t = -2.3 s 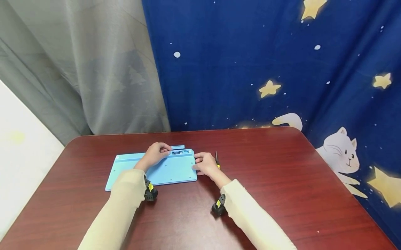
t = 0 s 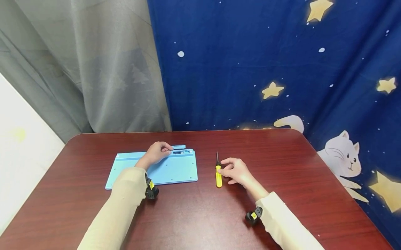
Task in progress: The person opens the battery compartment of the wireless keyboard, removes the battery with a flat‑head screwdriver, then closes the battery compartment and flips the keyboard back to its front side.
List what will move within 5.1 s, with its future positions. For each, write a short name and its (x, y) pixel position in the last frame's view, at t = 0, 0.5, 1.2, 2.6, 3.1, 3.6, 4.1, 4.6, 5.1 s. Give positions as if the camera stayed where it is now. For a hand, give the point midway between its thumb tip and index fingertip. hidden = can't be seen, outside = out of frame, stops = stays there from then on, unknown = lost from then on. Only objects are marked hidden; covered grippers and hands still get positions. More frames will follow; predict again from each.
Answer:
yellow-handled screwdriver: (218, 170) (218, 170) (218, 171) (214, 160) (208, 154) (201, 149) (196, 148) (193, 146) (188, 142)
right hand: (216, 168) (215, 168) (215, 170) (213, 161) (209, 154) (203, 151) (198, 148) (196, 147) (192, 142)

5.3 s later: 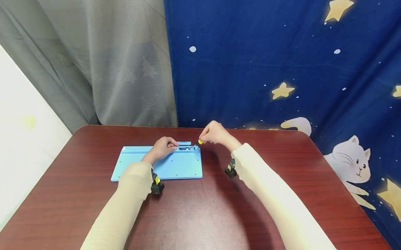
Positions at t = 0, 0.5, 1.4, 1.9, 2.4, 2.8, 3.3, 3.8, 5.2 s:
yellow-handled screwdriver: (200, 142) (200, 141) (193, 137) (197, 138) (196, 136) (198, 136) (198, 136) (197, 136) (203, 140)
right hand: (197, 140) (196, 139) (187, 136) (190, 136) (191, 133) (195, 133) (195, 134) (192, 133) (203, 137)

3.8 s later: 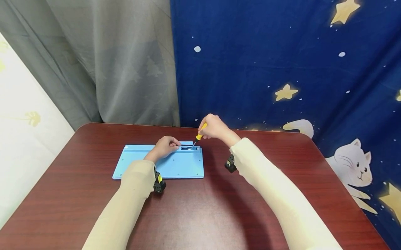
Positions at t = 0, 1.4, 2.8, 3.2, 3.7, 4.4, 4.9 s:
yellow-handled screwdriver: (199, 136) (208, 140) (222, 159) (228, 161) (233, 162) (242, 165) (243, 170)
left hand: (175, 147) (175, 146) (175, 146) (176, 147) (186, 151) stops
right hand: (195, 133) (205, 138) (210, 160) (211, 161) (214, 162) (223, 167) (227, 172)

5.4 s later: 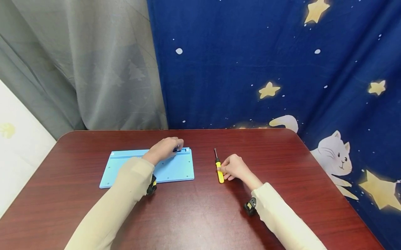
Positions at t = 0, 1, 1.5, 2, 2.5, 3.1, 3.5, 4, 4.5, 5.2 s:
small dark battery: (175, 149) hidden hidden hidden hidden (172, 145) (164, 144) (158, 145) stops
left hand: (175, 152) (175, 151) (175, 151) (175, 151) (174, 149) (172, 144) (164, 143) (157, 145) stops
right hand: (215, 170) (217, 167) (208, 161) (187, 163) stops

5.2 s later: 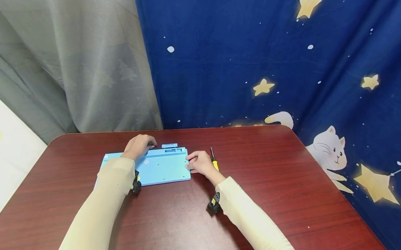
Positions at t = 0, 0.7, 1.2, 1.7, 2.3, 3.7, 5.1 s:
right hand: (182, 164) (181, 164) (181, 165) (182, 161) (180, 148) (171, 143) (173, 142)

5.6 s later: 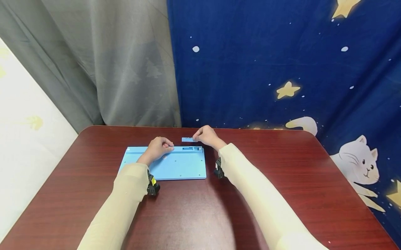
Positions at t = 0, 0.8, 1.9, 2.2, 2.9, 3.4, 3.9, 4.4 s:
light blue battery cover: (189, 140) (189, 148) stops
right hand: (190, 139) (191, 146) (191, 146) (191, 147) stops

